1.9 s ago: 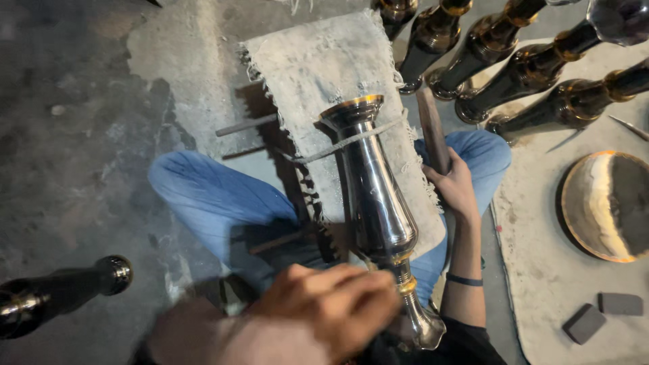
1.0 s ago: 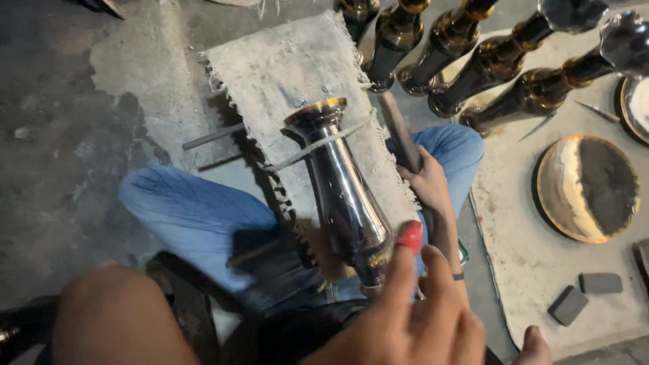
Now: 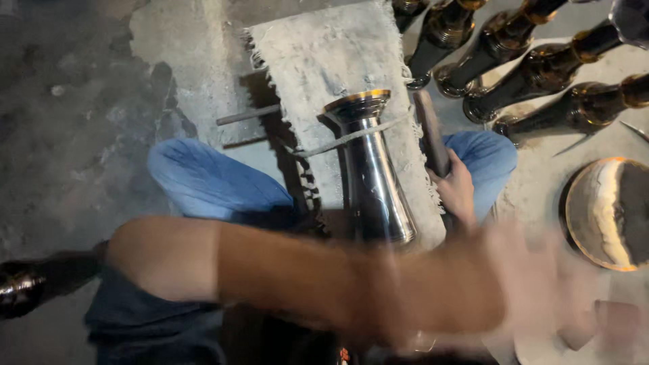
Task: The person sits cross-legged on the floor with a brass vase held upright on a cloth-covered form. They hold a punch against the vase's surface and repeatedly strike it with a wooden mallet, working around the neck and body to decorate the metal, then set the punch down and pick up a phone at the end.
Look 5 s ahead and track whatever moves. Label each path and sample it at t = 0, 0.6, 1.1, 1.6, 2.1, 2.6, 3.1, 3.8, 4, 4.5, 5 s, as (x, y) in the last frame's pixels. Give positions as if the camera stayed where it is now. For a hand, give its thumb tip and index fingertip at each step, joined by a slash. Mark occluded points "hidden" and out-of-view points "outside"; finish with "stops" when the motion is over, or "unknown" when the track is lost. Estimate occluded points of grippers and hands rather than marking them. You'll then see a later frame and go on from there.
red-handled metal punch: hidden (380, 34) (390, 47) (441, 103) (441, 113) (438, 122) (436, 111) (436, 111) (434, 107) (433, 117) (431, 125)
wooden mallet stick: (431, 135) (480, 136) (504, 169) (506, 150) (519, 131) (546, 134) (516, 132) (499, 113) (490, 113) (542, 129) (559, 174)
left hand: (538, 299)/(557, 286) (398, 65)/(393, 21) (406, 83)/(410, 32) (420, 109)/(452, 92) (417, 122)/(454, 102) (425, 122)/(454, 109) (416, 118)/(458, 99) (408, 119)/(425, 98) (410, 113)/(429, 92) (403, 114)/(428, 104) (418, 116)/(453, 111)
right hand: (408, 151)/(429, 119) (443, 157)/(466, 148) (450, 208)/(484, 184) (452, 199)/(485, 173) (461, 174)/(528, 147) (464, 174)/(534, 153) (457, 190)/(514, 156) (475, 163)/(560, 143) (458, 165)/(533, 136) (465, 171)/(558, 155) (454, 180)/(541, 158)

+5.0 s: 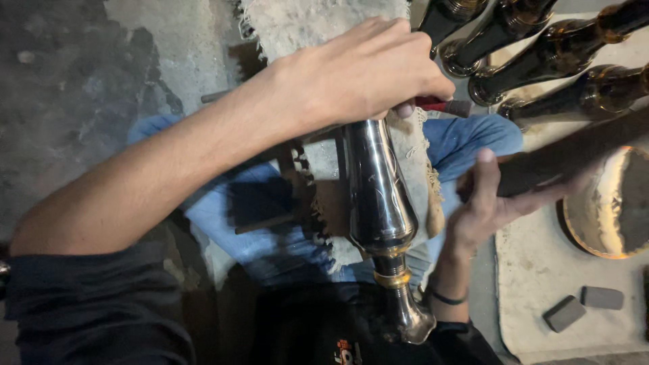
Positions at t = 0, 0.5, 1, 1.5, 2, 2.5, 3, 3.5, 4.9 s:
red-handled metal punch: (431, 103) (431, 97) (425, 93) (421, 102) (420, 98) (412, 97) (407, 96) (409, 109) (385, 104)
wooden mallet stick: (563, 160) (554, 147) (559, 142) (544, 114) (483, 106) (572, 159) (572, 145) (499, 114) (551, 189)
left hand: (417, 93)/(457, 87) (407, 98)/(423, 84) (402, 94)/(431, 75) (401, 99)/(421, 89) (389, 87)/(420, 82) (385, 89)/(422, 77) (380, 95)/(419, 76) (374, 96)/(418, 89) (365, 106)/(395, 93)
right hand: (451, 163)/(545, 142) (462, 161)/(556, 132) (470, 154)/(558, 119) (475, 150)/(601, 146) (452, 161)/(510, 125) (479, 163)/(535, 116) (491, 169)/(608, 170) (476, 153)/(517, 142) (472, 168)/(558, 140)

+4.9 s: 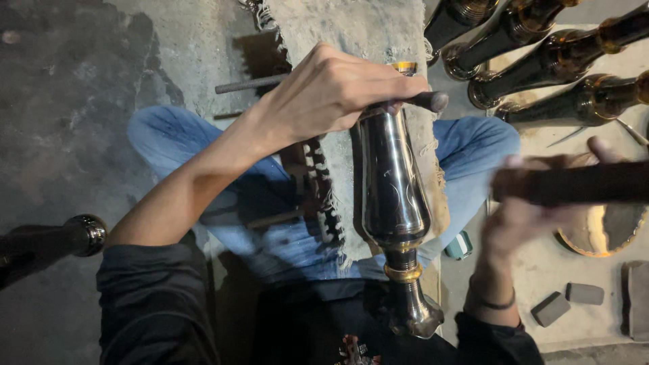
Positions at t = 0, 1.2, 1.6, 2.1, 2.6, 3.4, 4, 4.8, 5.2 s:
red-handled metal punch: (414, 99) (396, 100) (390, 105) (383, 111) (381, 104) (463, 77) (466, 82) (448, 52) (450, 62)
wooden mallet stick: (578, 185) (542, 125) (440, 122) (542, 122) (463, 133) (533, 113) (552, 127) (552, 94) (526, 63)
left hand: (391, 100)/(427, 88) (384, 104)/(405, 92) (375, 89)/(381, 90) (372, 109)/(385, 98) (353, 87)/(381, 93) (438, 84)/(473, 61) (431, 72)/(457, 67) (426, 66)/(456, 32) (433, 74)/(455, 55)
right hand: (497, 164)/(588, 138) (514, 163)/(531, 123) (510, 153)/(515, 105) (511, 150)/(517, 113) (492, 171)/(518, 119) (465, 152)/(498, 130) (480, 135)/(518, 112) (482, 134)/(523, 111) (517, 109)/(597, 72)

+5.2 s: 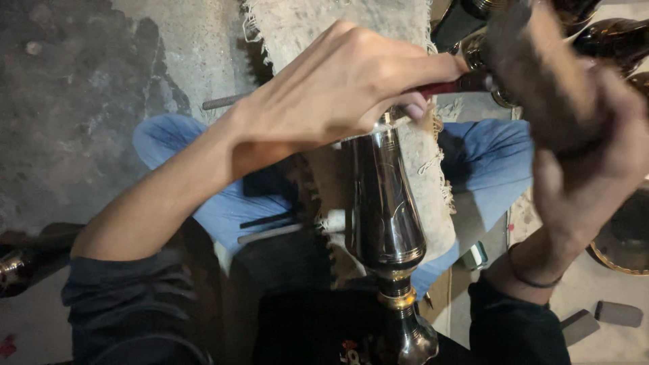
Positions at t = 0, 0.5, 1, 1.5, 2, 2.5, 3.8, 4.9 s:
red-handled metal punch: (441, 87) (452, 87) (449, 92) (438, 98) (401, 85) (380, 76) (411, 83) (379, 94)
wooden mallet stick: (542, 79) (549, 82) (612, 133) (578, 91) (463, 54) (453, 43) (586, 73) (462, 71)
left hand: (421, 101)/(447, 79) (424, 95)/(472, 65) (422, 96)/(468, 77) (405, 100)/(447, 80) (382, 92)/(398, 84) (374, 87)/(390, 79) (397, 101)/(426, 56) (380, 113)/(378, 106)
right hand: (531, 131)/(631, 95) (521, 122)/(582, 88) (528, 123)/(618, 106) (549, 130)/(587, 88) (592, 102)/(581, 25) (576, 89)/(574, 28) (505, 128)/(572, 88) (561, 95)/(565, 23)

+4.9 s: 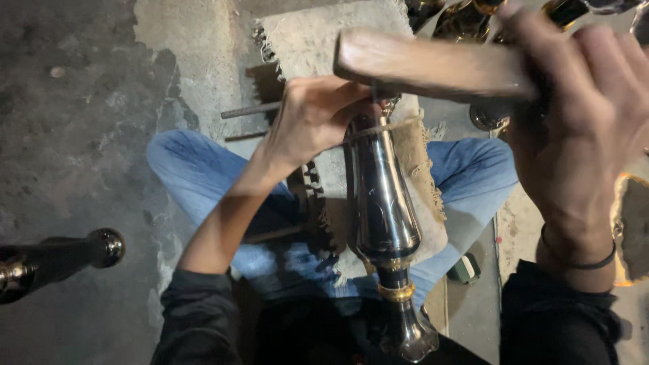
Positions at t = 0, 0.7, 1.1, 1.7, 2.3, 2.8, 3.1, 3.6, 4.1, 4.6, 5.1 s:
red-handled metal punch: (376, 96) (357, 88) (359, 87) (383, 91) (391, 238) (392, 197) (397, 66) (422, 86) (421, 91) (408, 84) (389, 81)
wooden mallet stick: (441, 69) (341, 30) (404, 41) (570, 83) (459, 212) (472, 192) (532, 162) (536, 107) (481, 76) (500, 49) (487, 37)
left hand: (378, 112)/(376, 106) (357, 104)/(361, 91) (362, 101)/(364, 77) (365, 103)/(388, 82) (408, 233)/(413, 231) (410, 199)/(420, 201) (398, 94)/(416, 58) (409, 101)/(438, 70) (396, 94)/(434, 72) (386, 94)/(414, 64) (374, 98)/(391, 67)
right hand: (515, 86)/(508, 28) (500, 54)/(469, 15) (475, 71)/(462, 15) (522, 115)/(522, 62) (418, 255)/(429, 220) (435, 228)/(445, 204) (465, 179)/(488, 170) (504, 137)/(541, 119) (518, 109)/(541, 44) (516, 93)/(521, 19) (528, 111)/(516, 41)

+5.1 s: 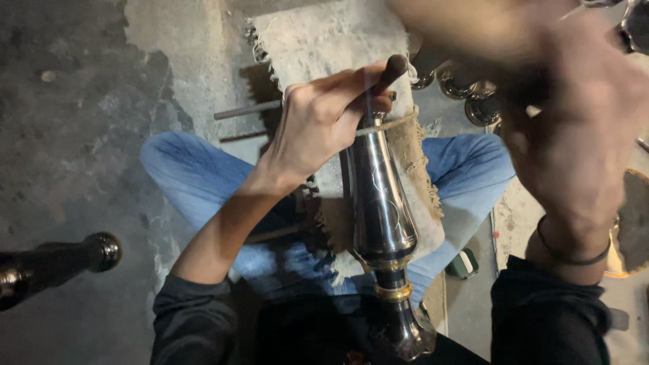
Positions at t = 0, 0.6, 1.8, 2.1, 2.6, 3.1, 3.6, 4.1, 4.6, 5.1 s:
red-handled metal punch: (383, 81) (408, 89) (391, 98) (373, 97) (358, 87) (363, 93) (382, 98) (373, 213) (396, 186) (411, 69)
wooden mallet stick: (482, 35) (520, 69) (598, 80) (436, 65) (546, 34) (581, 60) (569, 91) (452, 203) (470, 195) (541, 154)
left hand: (369, 99)/(386, 67) (395, 102)/(417, 74) (375, 105)/(394, 86) (363, 112)/(364, 98) (364, 107)/(365, 76) (364, 104)/(369, 78) (369, 108)/(392, 76) (385, 217)/(395, 217) (407, 190)/(416, 183) (399, 91)/(423, 53)
right hand: (524, 110)/(511, 40) (492, 106)/(541, 52) (500, 96)/(541, 48) (511, 93)/(507, 38) (523, 84)/(515, 17) (512, 87)/(540, 46) (502, 124)/(506, 65) (420, 248)/(430, 215) (432, 231)/(442, 204) (455, 171)/(491, 147)

